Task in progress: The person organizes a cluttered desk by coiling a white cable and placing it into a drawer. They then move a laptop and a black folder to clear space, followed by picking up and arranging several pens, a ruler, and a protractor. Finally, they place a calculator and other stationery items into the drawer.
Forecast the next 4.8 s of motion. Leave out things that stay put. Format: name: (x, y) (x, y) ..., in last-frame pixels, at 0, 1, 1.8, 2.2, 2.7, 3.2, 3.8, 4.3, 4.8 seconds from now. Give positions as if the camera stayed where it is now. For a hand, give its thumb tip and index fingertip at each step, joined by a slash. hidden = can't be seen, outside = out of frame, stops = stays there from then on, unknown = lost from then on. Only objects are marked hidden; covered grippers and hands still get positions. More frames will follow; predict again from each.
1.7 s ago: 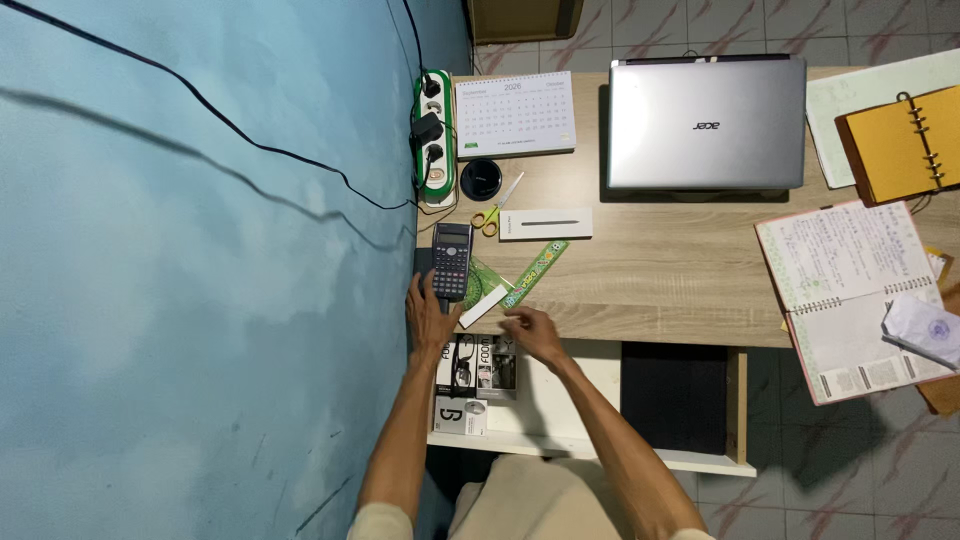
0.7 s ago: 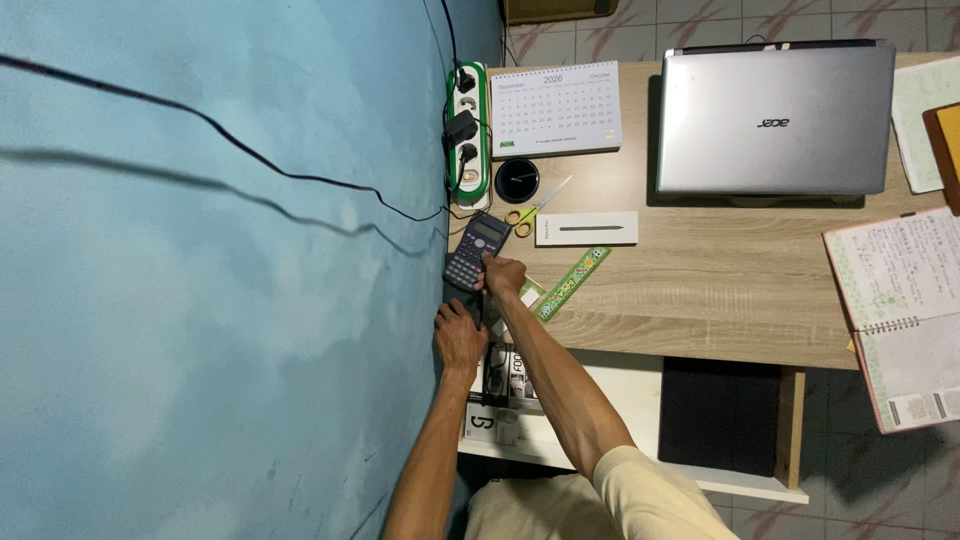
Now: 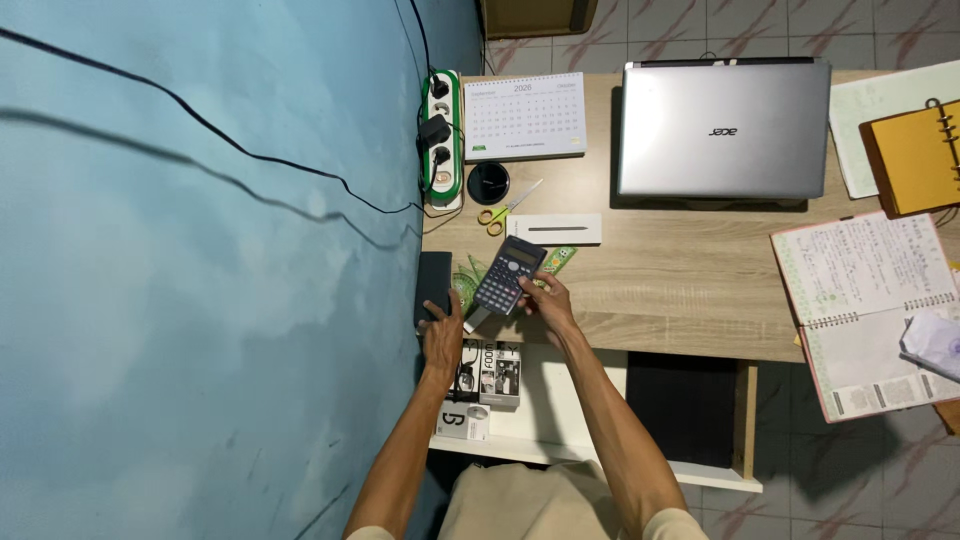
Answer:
dark scientific calculator: (510, 276) (540, 313) (687, 320) (709, 336) (658, 342) (674, 354) (628, 335) (590, 377) (597, 382)
dark calculator slide cover: (434, 288) (438, 301) (581, 319) (628, 325) (622, 347) (647, 353) (625, 336) (590, 377) (597, 382)
left hand: (448, 322)/(447, 289) (435, 330)/(428, 336) (538, 338)/(527, 315) (580, 334)/(567, 311) (593, 348)/(571, 323) (610, 343)/(586, 311) (589, 340)/(579, 315) (584, 394)/(576, 381) (593, 400)/(579, 385)
right hand: (522, 280)/(524, 277) (553, 319)/(553, 314) (677, 339)/(687, 316) (697, 356)/(685, 360) (682, 354)/(652, 343) (763, 332)/(689, 302) (652, 338)/(652, 322) (645, 360)/(639, 345) (644, 386)/(635, 372)

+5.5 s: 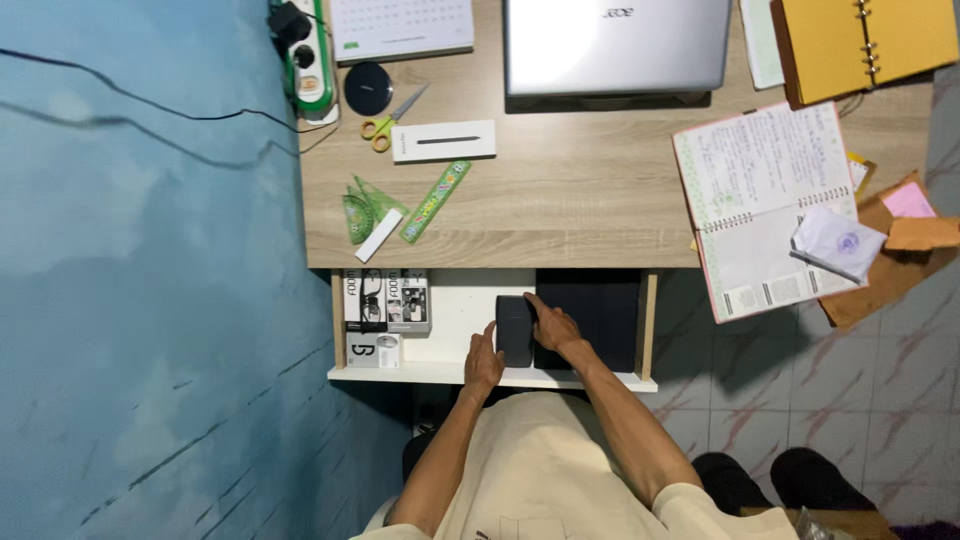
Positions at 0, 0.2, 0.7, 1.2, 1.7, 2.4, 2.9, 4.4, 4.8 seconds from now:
white stylus box: (444, 141) (444, 141) (444, 141) (452, 142) (471, 239) (486, 328) (483, 322) (475, 333) (475, 333)
green patterned ruler: (435, 201) (435, 201) (435, 201) (435, 201) (435, 201) (435, 201) (435, 201) (454, 218) (458, 225)
small slim white box: (378, 234) (378, 234) (378, 234) (378, 234) (378, 234) (378, 234) (378, 234) (328, 189) (322, 183)
left hand: (500, 354)/(490, 321) (475, 327)/(469, 307) (396, 180)/(378, 158) (406, 157)/(389, 126) (443, 205)/(448, 177) (477, 293)/(483, 276) (476, 320)/(464, 293) (331, 212)/(320, 202) (379, 235)/(379, 235)
right hand: (538, 329)/(529, 294) (522, 318)/(518, 289) (484, 178)/(509, 154) (498, 155)/(507, 154) (496, 293)/(480, 296) (550, 355)/(544, 349) (544, 352)/(539, 344) (447, 282)/(444, 254) (455, 283)/(449, 269)

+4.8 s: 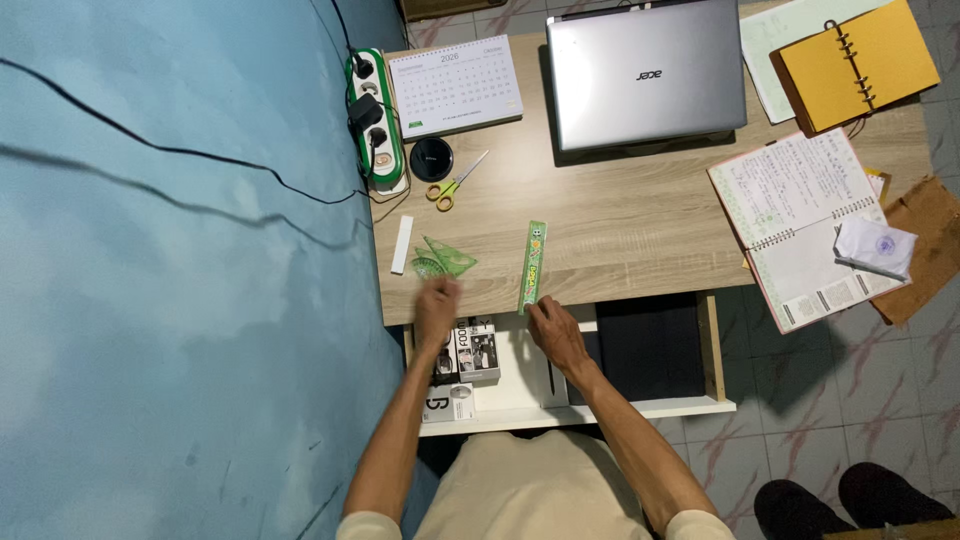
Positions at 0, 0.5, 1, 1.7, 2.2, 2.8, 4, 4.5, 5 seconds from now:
green patterned ruler: (533, 267) (434, 281) (442, 319) (521, 306) (537, 312) (484, 315) (483, 294) stops
long green set square: (451, 258) (451, 258) (518, 261) (562, 310) (542, 322) (498, 333) (494, 314) (493, 316) (501, 320)
small green set square: (429, 262) (429, 262) (429, 262) (429, 262) (429, 262) (429, 262) (531, 280) (538, 272) (543, 281)
green protractor: (429, 270) (429, 270) (429, 270) (429, 270) (429, 270) (429, 270) (533, 277) (574, 255) (574, 255)
left hand: (456, 285)/(452, 286) (444, 318)/(441, 305) (450, 348)/(450, 333) (527, 339)/(525, 325) (536, 334)/(543, 325) (494, 343)/(493, 329) (488, 326)/(486, 314) (489, 327)/(490, 315) (495, 333)/(493, 321)
right hand: (533, 321)/(527, 308) (485, 312)/(485, 275) (512, 314)/(524, 273) (578, 324)/(577, 329) (578, 358)/(562, 334) (548, 359)/(536, 327) (545, 308)/(540, 290) (583, 287)/(585, 276) (545, 300)/(540, 314)

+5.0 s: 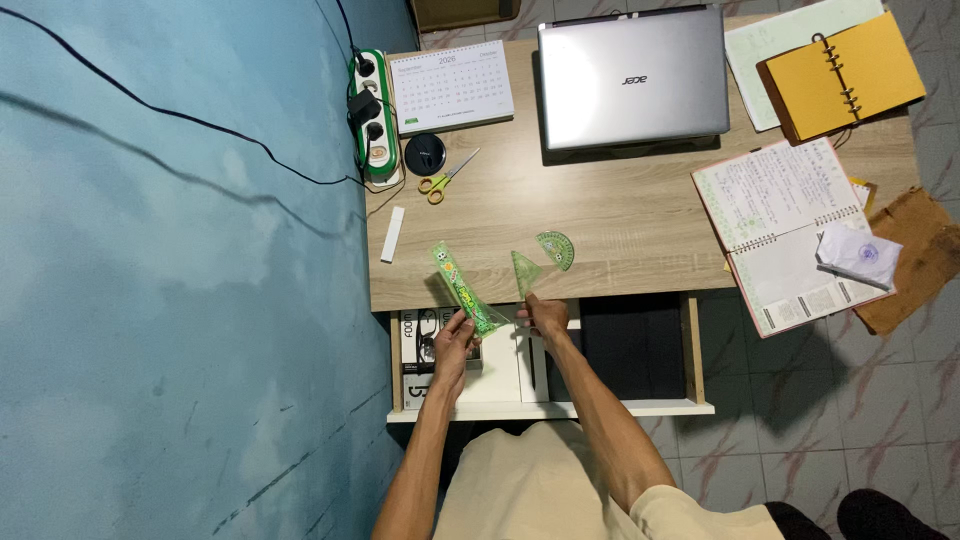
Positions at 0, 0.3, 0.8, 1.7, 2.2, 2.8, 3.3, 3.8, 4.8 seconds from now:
green patterned ruler: (462, 288) (462, 293) (462, 293) (507, 295) (509, 300) (488, 283) (477, 273) (466, 279) (512, 309)
long green set square: (480, 309) (479, 314) (480, 313) (517, 315) (518, 320) (501, 306) (490, 294) (481, 298) (522, 334)
small green set square: (525, 274) (531, 276) (522, 283) (519, 318) (519, 321) (503, 310) (494, 300) (484, 303) (524, 337)
green protractor: (557, 249) (557, 249) (557, 249) (557, 249) (557, 249) (557, 249) (557, 249) (542, 285) (528, 326)
left hand: (473, 322)/(473, 311) (472, 324)/(474, 313) (471, 320)/(470, 309) (512, 329)/(510, 314) (516, 334)/(514, 314) (494, 318)/(489, 298) (484, 308)/(476, 294) (475, 312)/(471, 299) (516, 342)/(515, 325)
right hand: (527, 293)/(522, 307) (520, 295)/(517, 308) (518, 314)/(515, 320) (524, 342)/(546, 298) (528, 332)/(536, 301) (528, 319)/(521, 305) (538, 280)/(539, 270) (545, 296)/(565, 283) (535, 336)/(544, 322)

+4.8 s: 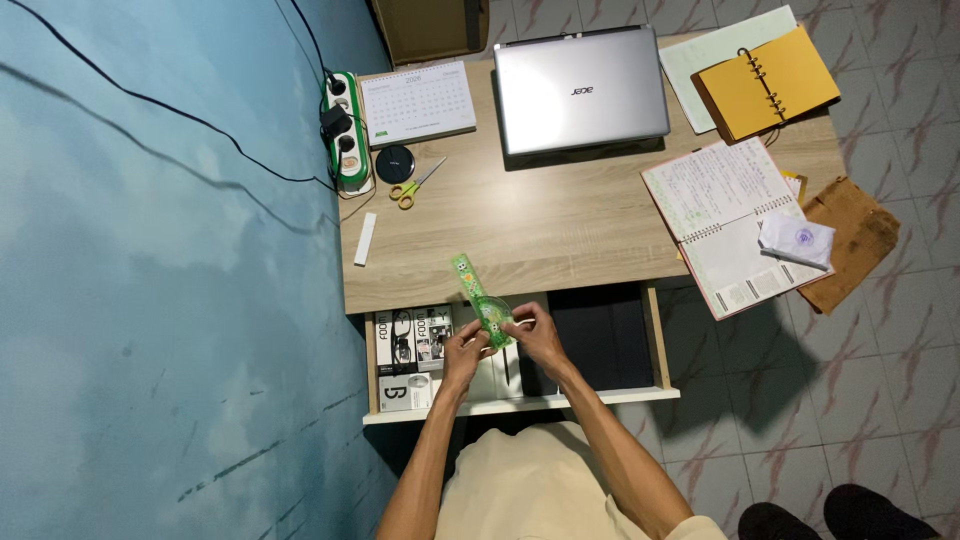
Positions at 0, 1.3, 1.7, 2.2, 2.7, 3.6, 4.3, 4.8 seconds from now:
green patterned ruler: (478, 299) (472, 349) (474, 349) (506, 347) (497, 347) stops
long green set square: (489, 321) (480, 371) (480, 371) (508, 369) (504, 368) (509, 376) stops
small green set square: (492, 326) (481, 376) (480, 375) (508, 372) (504, 371) (509, 379) stops
green protractor: (497, 316) (479, 366) (481, 367) (506, 364) (505, 367) stops
small slim white box: (365, 239) (365, 239) (365, 239) (365, 239) (365, 239) (364, 239) (479, 349) (488, 364)
left hand: (487, 333)/(486, 320) (471, 378)/(468, 371) (475, 382)/(470, 374) (501, 381)/(496, 370) (496, 383)/(488, 364) (380, 263)/(359, 249) (488, 375)/(476, 367) (493, 386)/(483, 377)
right hand: (504, 326)/(512, 313) (490, 363)/(491, 361) (509, 363)/(506, 361) (521, 361)/(518, 355) (521, 365)/(516, 356) (509, 338)/(505, 330) (521, 356)/(518, 349) (543, 368)/(538, 361)

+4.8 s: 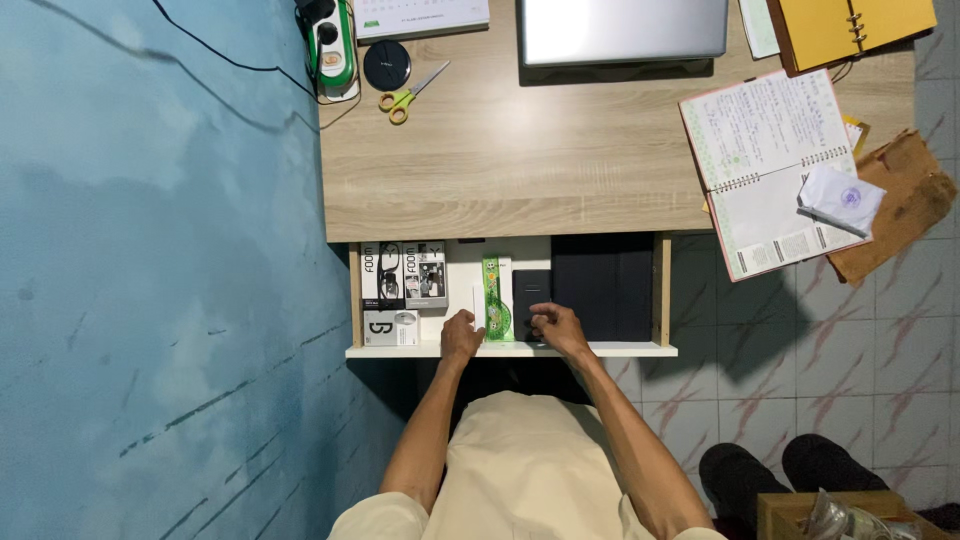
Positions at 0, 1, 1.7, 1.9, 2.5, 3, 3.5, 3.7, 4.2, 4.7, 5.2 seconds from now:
yellow-green handled scissors: (405, 99) (414, 91) (445, 167) (470, 244) (459, 314) (453, 310) (452, 311) (448, 309) (467, 316) stops
left hand: (481, 329)/(471, 319) (418, 130)/(396, 95) (457, 194)/(437, 195) (483, 270)/(457, 255) (448, 337)/(438, 325) (452, 334)/(452, 324) (452, 334)/(452, 327) (452, 330)/(453, 321) (487, 365)/(486, 346) (468, 356)/(471, 349) (461, 326)/(467, 322)
right hand: (537, 317)/(532, 309) (541, 282)/(539, 273) (514, 276)/(511, 273) (492, 272)/(488, 273) (476, 314)/(472, 319) (474, 315)/(472, 305) (486, 312)/(474, 299) (488, 318)/(477, 298) (543, 357)/(548, 343) (607, 352)/(599, 342) (608, 327)/(599, 312)

